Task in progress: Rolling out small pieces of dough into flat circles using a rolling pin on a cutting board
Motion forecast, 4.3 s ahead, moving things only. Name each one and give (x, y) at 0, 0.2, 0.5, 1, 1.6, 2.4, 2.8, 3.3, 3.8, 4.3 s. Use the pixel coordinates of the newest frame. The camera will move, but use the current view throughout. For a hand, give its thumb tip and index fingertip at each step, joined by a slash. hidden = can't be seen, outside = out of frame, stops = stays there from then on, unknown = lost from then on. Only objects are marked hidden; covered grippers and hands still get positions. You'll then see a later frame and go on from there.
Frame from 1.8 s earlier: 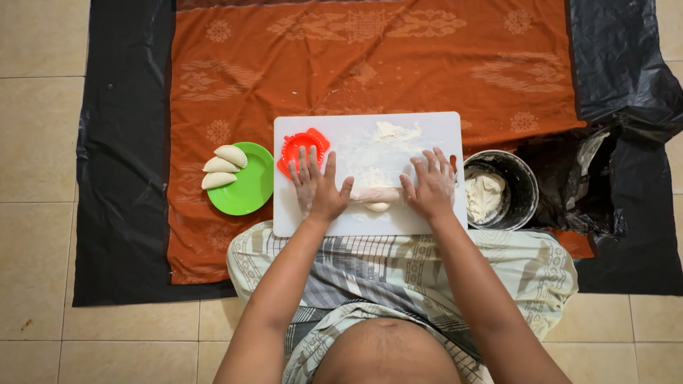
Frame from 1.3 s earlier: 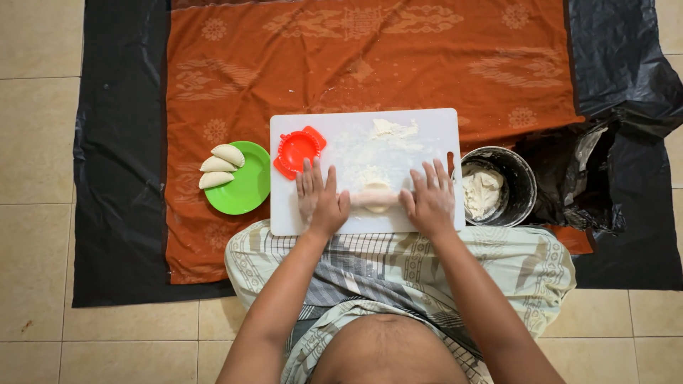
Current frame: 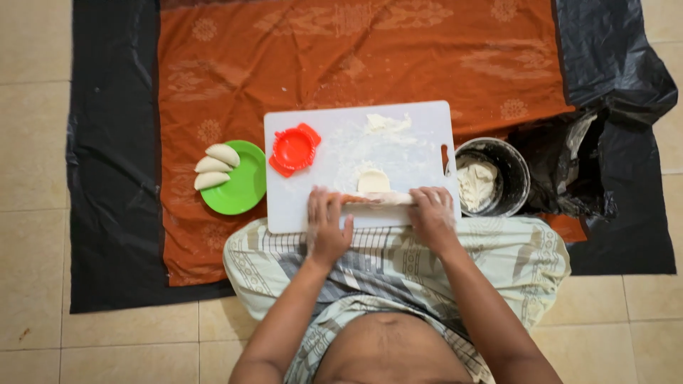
wooden rolling pin: (379, 198) (398, 168) (430, 140) (390, 183) (366, 179) (371, 183) (369, 183) (371, 181) (371, 186) (377, 180)
flat round piece of dough: (374, 185) (374, 190) (371, 181) (361, 192) stops
left hand: (352, 215)/(341, 194) (377, 216)/(374, 203) (380, 191)/(378, 191) (333, 199)/(312, 182) (337, 138)/(318, 123) (345, 159)/(325, 142) (347, 163)/(326, 144) (348, 159)/(331, 138) (350, 172)/(325, 151) (365, 219)/(359, 204)
right hand: (409, 211)/(410, 190) (428, 199)/(438, 181) (452, 193)/(434, 190) (420, 217)/(424, 196) (386, 154)/(396, 133) (390, 155)/(405, 138) (388, 163)/(400, 147) (390, 156)/(400, 135) (389, 174)/(391, 157) (410, 195)/(409, 177)

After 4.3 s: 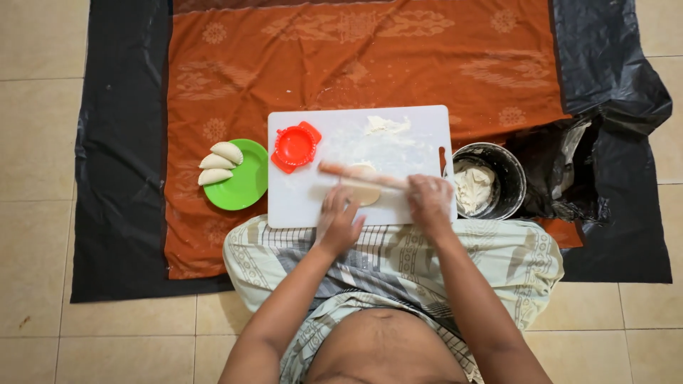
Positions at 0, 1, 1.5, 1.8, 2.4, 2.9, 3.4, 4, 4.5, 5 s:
wooden rolling pin: (378, 179) (412, 163) (376, 195) (363, 198) (360, 201) (356, 173) (359, 195) (360, 195) (387, 172) (430, 168)
flat round piece of dough: (361, 185) (363, 177) (350, 192) (351, 189) (349, 185) (347, 186) (347, 186) (348, 187) (348, 186) (350, 182)
left hand: (365, 215)/(359, 201) (356, 165)/(359, 169) (306, 186)/(299, 173) (335, 173)/(315, 152) (334, 184)/(318, 162) (330, 132)/(312, 116) (338, 180)/(317, 155) (337, 185)/(311, 161) (363, 220)/(359, 200) (342, 192)/(346, 190)
right hand: (410, 195)/(409, 177) (430, 190)/(439, 174) (409, 210)/(408, 193) (378, 196)/(382, 173) (378, 209)/(387, 188) (377, 143)/(389, 129) (378, 202)/(386, 180) (379, 206)/(383, 186) (415, 193)/(417, 176) (448, 199)/(458, 183)

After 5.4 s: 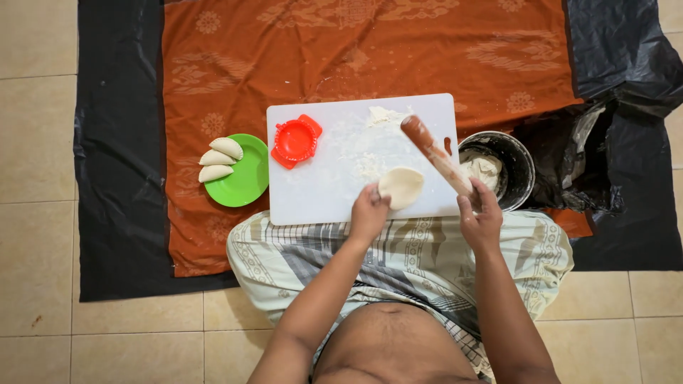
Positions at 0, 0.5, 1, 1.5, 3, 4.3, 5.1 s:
wooden rolling pin: (444, 163) (400, 197) (392, 183) (394, 167) (429, 165) (364, 204) (349, 199)
flat round piece of dough: (400, 188) (392, 185) (391, 182) (392, 184) (392, 185) (348, 185) (344, 182)
left hand: (386, 195)/(381, 184) (386, 187)/(369, 163) (371, 152)/(354, 135) (371, 129)/(354, 110) (399, 188)/(375, 163) (332, 209)/(318, 189) (328, 182)/(309, 159)
right hand: (462, 196)/(473, 180) (414, 201)/(417, 177) (416, 164)/(431, 147) (421, 128)/(432, 117) (447, 194)/(459, 181) (397, 212)/(395, 195) (367, 203)/(374, 181)

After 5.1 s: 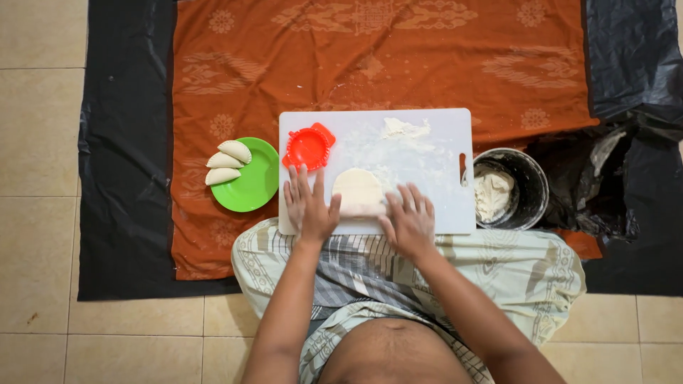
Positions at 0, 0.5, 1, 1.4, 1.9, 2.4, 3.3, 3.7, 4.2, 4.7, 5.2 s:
wooden rolling pin: (361, 211) (354, 182) (364, 212) (417, 174) (418, 177) (410, 185) (360, 195) (368, 205) (420, 180) (414, 187) (363, 213)
flat round piece of dough: (357, 194) (356, 193) (357, 191) (357, 193) (362, 193) (352, 200) (353, 196) (353, 199) (354, 198) (331, 188) (334, 203)
left hand: (342, 194)/(322, 169) (323, 139)/(307, 127) (309, 206)/(307, 190) (360, 204)/(337, 183) (356, 188)/(350, 188) (366, 235)/(363, 213) (339, 180)/(314, 156) (299, 213)/(296, 194) (347, 190)/(334, 187) (329, 193)/(324, 191) (329, 211)/(311, 193)
right hand: (379, 216)/(387, 194) (375, 150)/(383, 133) (394, 222)/(393, 201) (442, 202)/(453, 185) (443, 205)/(454, 191) (439, 209)/(447, 194) (380, 184)/(386, 167) (404, 220)/(399, 201) (448, 212)/(452, 196) (442, 214)/(448, 196) (401, 232)/(390, 206)

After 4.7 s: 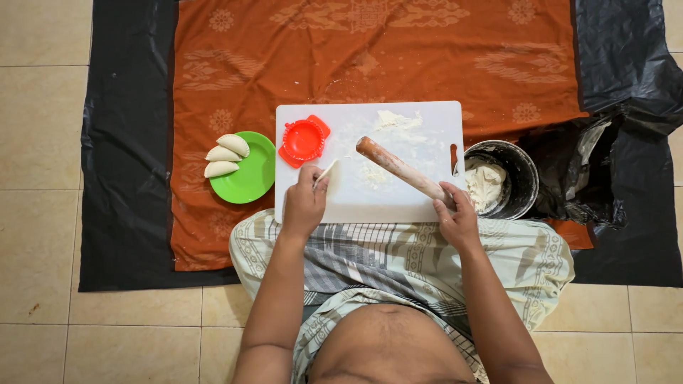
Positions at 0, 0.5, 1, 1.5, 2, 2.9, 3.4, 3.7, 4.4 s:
wooden rolling pin: (409, 175) (358, 201) (341, 175) (340, 189) (343, 190) (403, 165) (431, 155) (443, 166) (415, 156)
flat round piece of dough: (327, 172) (330, 188) (329, 186) (330, 188) (330, 186) (332, 188) (376, 157) (410, 171) (412, 169)
left hand: (325, 178)/(320, 176) (325, 196)/(308, 179) (316, 152)/(297, 129) (321, 184)/(300, 157) (326, 199)/(311, 172) (323, 184)/(315, 184) (386, 174)/(382, 180) (408, 226)/(401, 196) (399, 116)/(385, 92)
right hand: (436, 202)/(441, 184) (396, 220)/(385, 195) (360, 154)/(368, 140) (358, 188)/(365, 169) (364, 190)/(369, 170) (431, 190)/(444, 175) (455, 187)/(472, 173) (469, 196)/(485, 180) (443, 124)/(454, 110)

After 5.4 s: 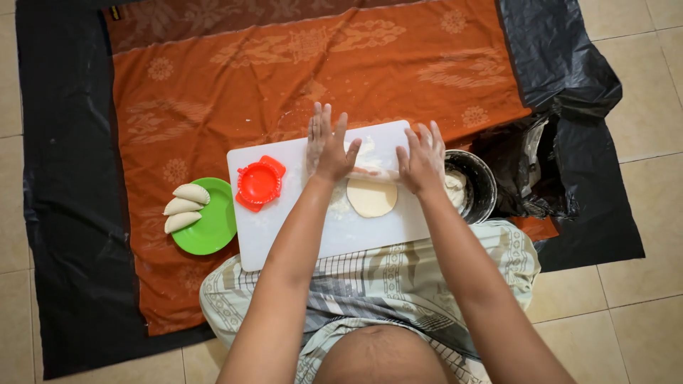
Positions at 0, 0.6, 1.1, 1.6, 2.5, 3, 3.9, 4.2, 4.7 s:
wooden rolling pin: (377, 175) (383, 192) (406, 174) (422, 167) (384, 184) (377, 204) (367, 206) (348, 142) (349, 147)
left hand: (362, 142)/(345, 116) (327, 200)/(315, 182) (371, 185)/(361, 182) (390, 205)/(389, 204) (358, 149)/(340, 127) (359, 198)/(334, 172) (330, 219)/(305, 193) (326, 226)/(308, 206) (281, 208)/(262, 194)
right hand: (396, 148)/(406, 129) (415, 211)/(411, 199) (436, 208)/(441, 192) (452, 201)/(457, 186) (410, 150)/(417, 134) (399, 196)/(403, 175) (400, 222)/(395, 207) (382, 161)/(378, 146) (388, 177)/(396, 159)

